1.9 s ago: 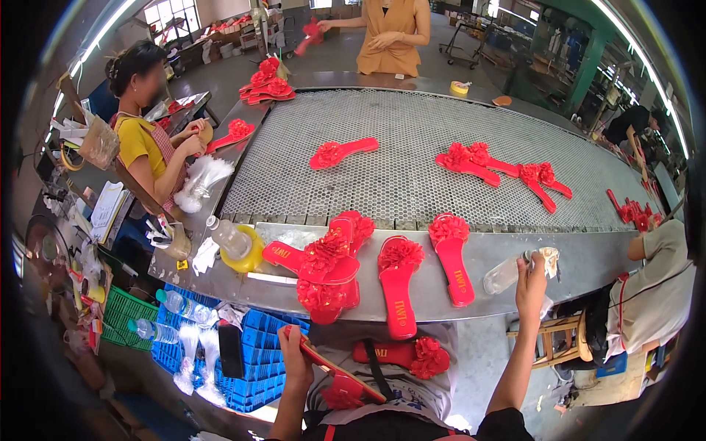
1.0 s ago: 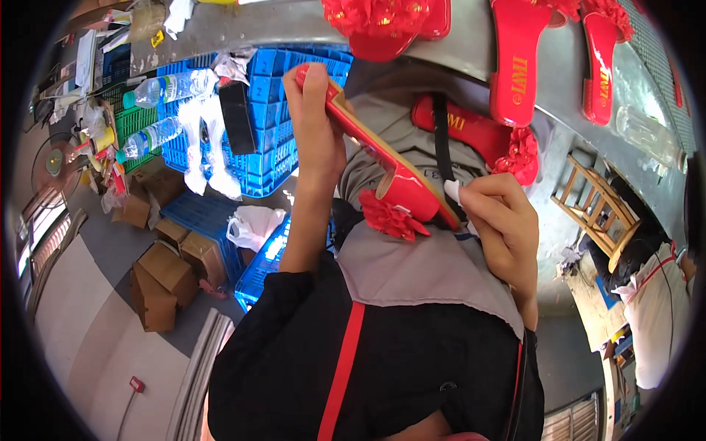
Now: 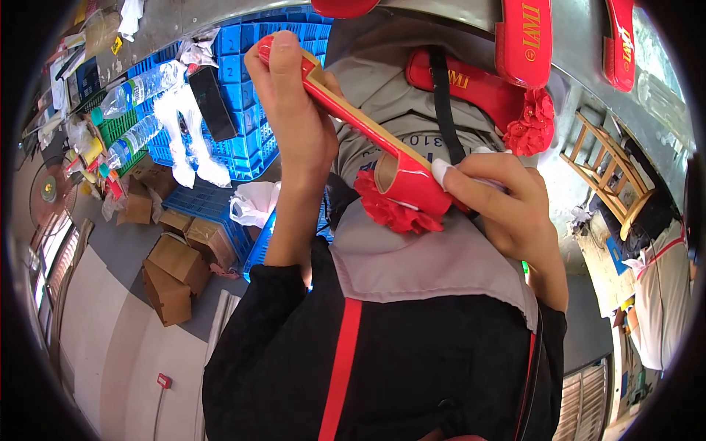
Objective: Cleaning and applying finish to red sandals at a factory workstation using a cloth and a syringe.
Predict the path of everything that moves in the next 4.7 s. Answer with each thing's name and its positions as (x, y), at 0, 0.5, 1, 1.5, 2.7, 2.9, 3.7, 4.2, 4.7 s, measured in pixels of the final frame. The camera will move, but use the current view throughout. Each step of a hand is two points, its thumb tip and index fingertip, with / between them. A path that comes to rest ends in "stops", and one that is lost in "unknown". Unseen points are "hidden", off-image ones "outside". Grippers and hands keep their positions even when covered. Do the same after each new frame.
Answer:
small white cloth: (441, 172) (449, 190) (445, 189) (447, 194) (453, 191) (426, 157) (475, 179) (472, 175) (458, 193)
left hand: (274, 39)/(290, 43) (264, 49)/(290, 48) (266, 44)/(285, 40) (267, 45)/(287, 41) (273, 47)/(292, 47) (276, 41)/(298, 42) (252, 60)/(281, 54) (241, 71)/(274, 59) (249, 70)/(280, 63)
right hand: (473, 197)/(444, 172) (474, 217)/(447, 191) (481, 205)/(449, 189) (482, 198)/(447, 186) (481, 200)/(454, 190) (471, 168)/(437, 157) (477, 210)/(478, 172) (470, 210)/(472, 165) (473, 208)/(459, 187)

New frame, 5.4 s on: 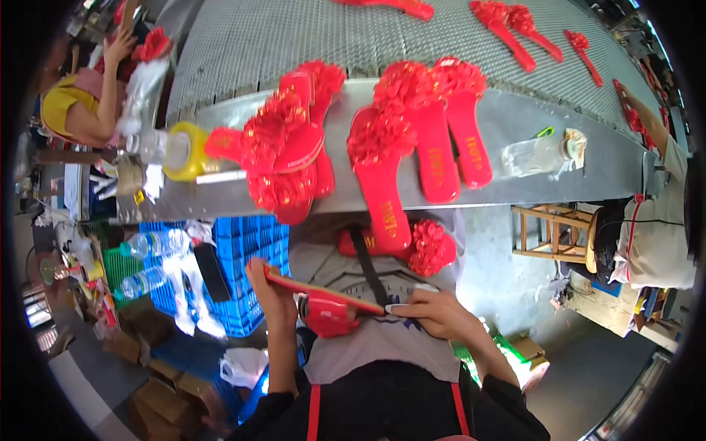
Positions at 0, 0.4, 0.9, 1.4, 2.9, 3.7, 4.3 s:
red sandal with flower: (325, 298) (316, 296) (445, 15) (394, 21) stops
small white cloth: (394, 310) (396, 291) (429, 266) (451, 271) hidden hidden hidden
red sandal with flower: (381, 179) (381, 179) (381, 179) (381, 179) (373, 157) (396, 215) (490, 272)
red sandal with flower: (426, 132) (426, 132) (426, 132) (426, 132) (629, 158) (608, 171) (619, 159)
left hand: (253, 261)/(260, 264) (242, 272)/(256, 273) outside/(384, 11) (453, 56)/(444, 46) (406, 210)/(388, 166) (378, 301)/(364, 238) (440, 330)/(481, 288)
right hand: (411, 315)/(388, 307) (408, 299)/(398, 289) (433, 274)/(427, 261) (450, 281)/(448, 266) (600, 215)/(621, 201) (571, 252)/(601, 214) (605, 184)/(619, 186)

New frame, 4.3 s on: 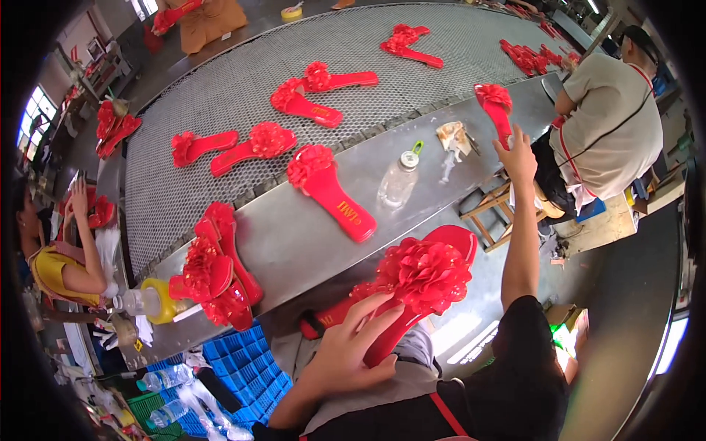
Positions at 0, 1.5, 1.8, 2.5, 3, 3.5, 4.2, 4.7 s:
small white cloth: hidden (542, 172) (516, 173) (433, 238) (339, 297) (428, 301) (420, 306) hidden
red sandal with flower: (410, 292) (510, 132) (496, 128) stops
red sandal with flower: (496, 112) (513, 123) stops
red sandal with flower: (202, 276) (202, 276) (202, 276) (216, 264) (243, 293) (378, 309) (366, 299) (366, 299)
red sandal with flower: (224, 295) (224, 295) (224, 295) (224, 295) (224, 295) (224, 295) (339, 323) (358, 357)
left hand: (394, 358)/(399, 309) (309, 320)/(312, 312) (286, 308)/(286, 300) (214, 247)/(193, 234) (226, 295)/(211, 272) (358, 308)/(343, 303) (327, 358)/(332, 342) (277, 298)/(265, 279)
right hand: (501, 142)/(517, 132) (531, 132)/(529, 130) (507, 121)/(505, 117) (293, 287)/(286, 263) (327, 288)/(321, 279) (406, 269)/(401, 264) (418, 283)/(409, 277) (353, 213)/(362, 188)

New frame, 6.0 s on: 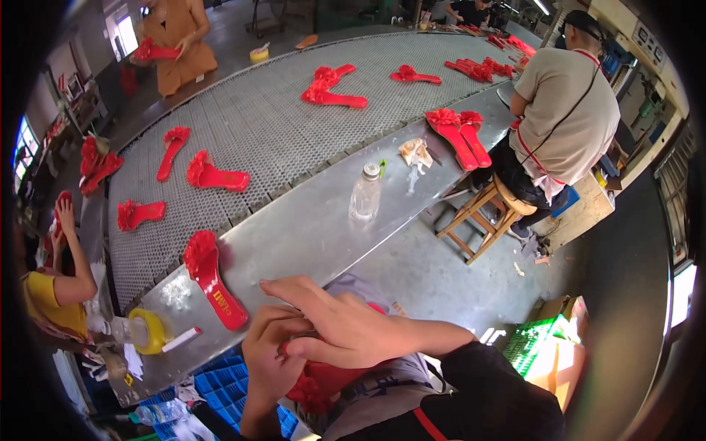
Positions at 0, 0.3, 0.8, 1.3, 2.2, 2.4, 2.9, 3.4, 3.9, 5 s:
small white cloth: hidden (322, 325) (331, 311) (318, 265) (361, 257) (385, 215) (378, 162) (392, 152) (419, 160) (332, 316)
red sandal with flower: hidden hidden hidden hidden hidden hidden (203, 279) (203, 279) (221, 296) (255, 279)
clear plastic bottle: (366, 194) (366, 194) (366, 194) (366, 194) (366, 194) (366, 194) (364, 193) (375, 187) (396, 153) (355, 207)
left hand: (314, 338)/(304, 320) (272, 316)/(268, 307) (293, 298)/(291, 283) (281, 226)/(268, 202) (345, 264)/(348, 250) (360, 279)/(365, 260) (299, 351)/(309, 338) (261, 342)/(262, 331) (190, 329)/(171, 297) (200, 295)/(207, 264)
right hand: (293, 345)/(273, 285) (301, 320)/(295, 305) (319, 291)/(320, 296) (344, 251)/(337, 263) (354, 232)/(348, 237) (374, 210)/(372, 210) (361, 178)/(381, 164) (384, 155)/(396, 152) (421, 128)/(417, 129) (303, 307)/(296, 274)

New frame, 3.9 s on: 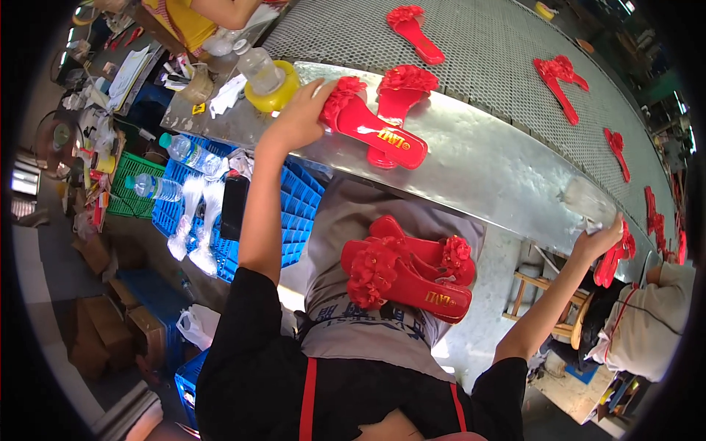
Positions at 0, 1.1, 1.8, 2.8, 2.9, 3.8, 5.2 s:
small white cloth: (593, 226) (465, 247) (439, 301) (434, 221) (443, 213) (457, 216) (453, 225)
red sandal with flower: (373, 127) (439, 151) (454, 179) (412, 254) (412, 255) (415, 257) (418, 253)
clear plastic bottle: (588, 202) (559, 202) stops
left hand: (319, 121)/(336, 83) (413, 110)/(454, 100) (394, 67)/(455, 80) (434, 140)/(455, 184) (430, 140)/(452, 186) (418, 134)/(458, 195) (450, 161)/(440, 193)
right hand: (617, 212)/(613, 208) (456, 215)/(480, 188) (453, 260)/(438, 238) (447, 245)/(432, 214) (449, 242)/(433, 210) (452, 252)/(440, 234) (450, 231)/(443, 218)

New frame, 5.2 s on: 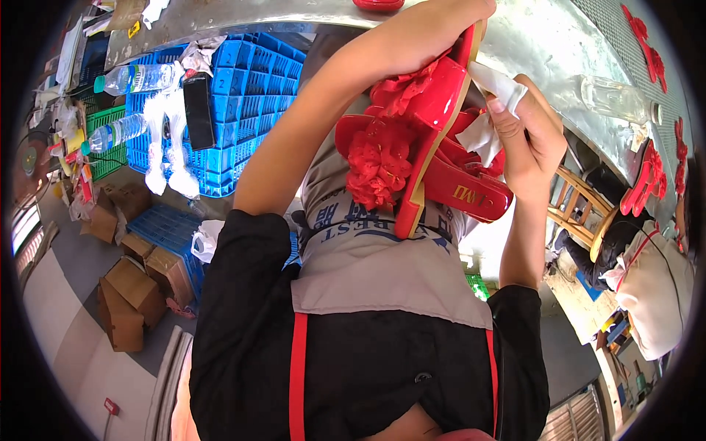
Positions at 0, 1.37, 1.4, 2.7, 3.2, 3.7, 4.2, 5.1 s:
small white cloth: (494, 94) (435, 148) (439, 144) (464, 127) (443, 137) (451, 104) (442, 127) (444, 107)
left hand: (480, 3)/(466, 46) (456, 8)/(479, 56) (456, 7)/(479, 55) (462, 7)/(488, 55) (463, 9)/(478, 57) (449, 9)/(470, 52) (443, 12)/(465, 56) (440, 12)/(460, 53)
right hand: (489, 101)/(478, 81) (433, 158)/(439, 110) (436, 156)/(442, 107) (465, 158)/(454, 106) (437, 160)/(435, 112) (441, 148)/(445, 94) (433, 155)/(431, 111) (435, 148)/(440, 95)

